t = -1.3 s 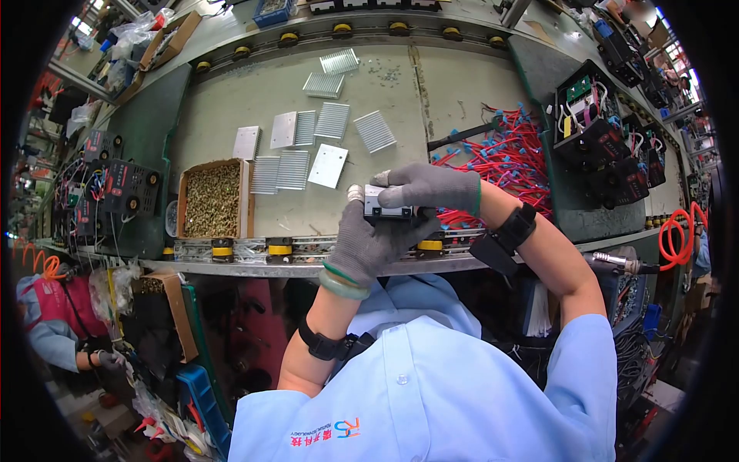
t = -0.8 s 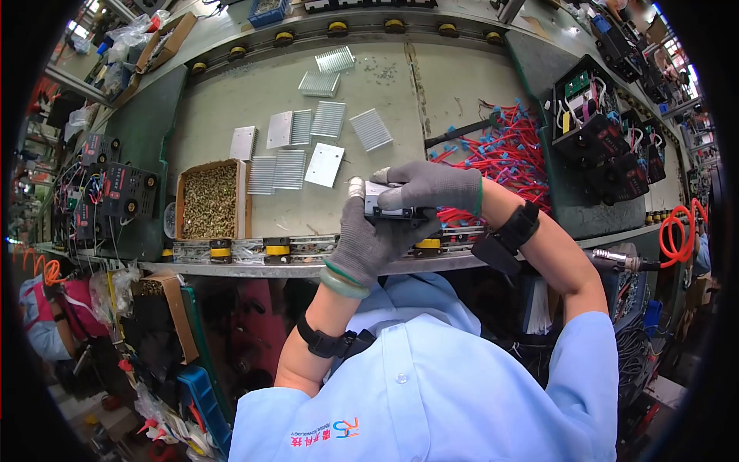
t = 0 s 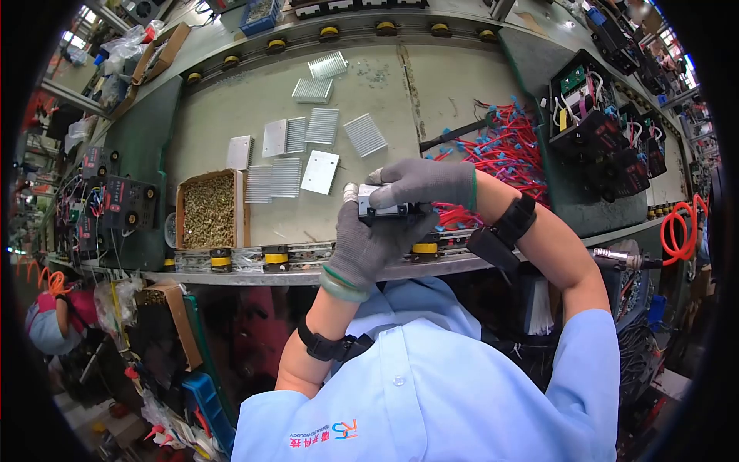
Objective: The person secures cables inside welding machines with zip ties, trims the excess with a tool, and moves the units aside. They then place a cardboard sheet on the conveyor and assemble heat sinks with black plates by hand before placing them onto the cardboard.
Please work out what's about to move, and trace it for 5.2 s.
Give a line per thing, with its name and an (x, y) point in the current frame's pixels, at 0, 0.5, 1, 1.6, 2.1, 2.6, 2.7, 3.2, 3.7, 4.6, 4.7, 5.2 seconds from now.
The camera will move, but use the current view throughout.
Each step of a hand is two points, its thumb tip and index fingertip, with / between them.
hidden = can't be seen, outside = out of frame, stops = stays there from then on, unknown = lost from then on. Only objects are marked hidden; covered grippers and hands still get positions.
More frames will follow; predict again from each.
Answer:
silver heat sink with black plate: (383, 204) (384, 213) (388, 217) (389, 209) (369, 112) outside outside outside stops
green conveyor pallet: (580, 169) (580, 169) (580, 169) (580, 169) (580, 169) (580, 169) (580, 169) (580, 169) (580, 169) (548, 143) (528, 141) (436, 133)
black open-top welding machine: (582, 111) (582, 111) (582, 111) (582, 111) (582, 111) (582, 111) (582, 111) (582, 111) (582, 111) (537, 103) (507, 97) (338, 87)
black open-top welding machine: (621, 157) (621, 157) (621, 157) (621, 157) (621, 157) (621, 157) (621, 157) (621, 157) (621, 157) (593, 146) (573, 144) (441, 121)
black open-top welding machine: (651, 148) (651, 148) (651, 148) (651, 148) (651, 148) (651, 148) (651, 148) (651, 148) (651, 148) (633, 141) (623, 138) (558, 115)
left hand: (358, 187)/(406, 184) (345, 188)/(402, 187) (353, 191)/(407, 191) (359, 186)/(404, 185) (334, 116)/(391, 106) (347, 99)/(367, 105) (341, 117)/(360, 123) (325, 153)/(342, 157) (333, 180)/(347, 180) (392, 212)/(407, 207) (400, 202)/(412, 194) (305, 142)/(303, 117)
right hand: (373, 204)/(374, 189) (373, 206)/(373, 197) (375, 211)/(375, 195) (379, 210)/(377, 189) (416, 143)/(401, 153) outside/(424, 0) outside outside (483, 85)/(484, 73) (495, 180)/(502, 160) (457, 185)/(463, 162) (425, 247)/(415, 228)

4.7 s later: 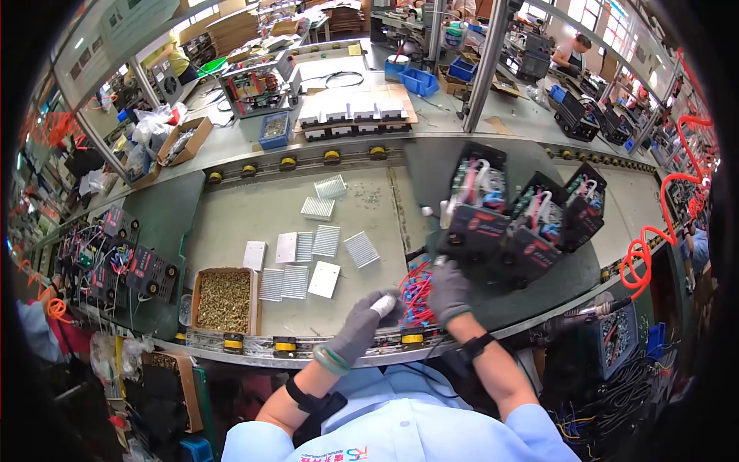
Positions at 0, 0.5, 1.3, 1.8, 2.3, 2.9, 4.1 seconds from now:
green conveyor pallet: (499, 237) (415, 246) (402, 246) (415, 230) stops
black open-top welding machine: (475, 206) (343, 213) (373, 214) (454, 213) stops
black open-top welding machine: (532, 231) (414, 240) (429, 245) (487, 238) stops
black open-top welding machine: (581, 208) (508, 215) (513, 219) hidden hidden (546, 210) (546, 210)
silver heat sink with holes: (324, 280) (324, 280) (324, 280) (309, 287) (294, 295) (297, 259) (319, 293)
black plate: hidden hidden hidden (147, 382) hidden hidden (308, 304)
left hand: (389, 300)/(399, 294) (318, 255)/(316, 235) (353, 270)/(325, 249) (243, 362)/(231, 350) (161, 357)/(140, 371) (144, 361)/(125, 373) (298, 296)/(320, 280)
right hand: (437, 284)/(440, 265) (408, 330)/(400, 317) (379, 342)/(365, 336) (279, 300)/(248, 281) (274, 302)/(256, 275) (301, 237)/(286, 243) (317, 280)/(311, 281)

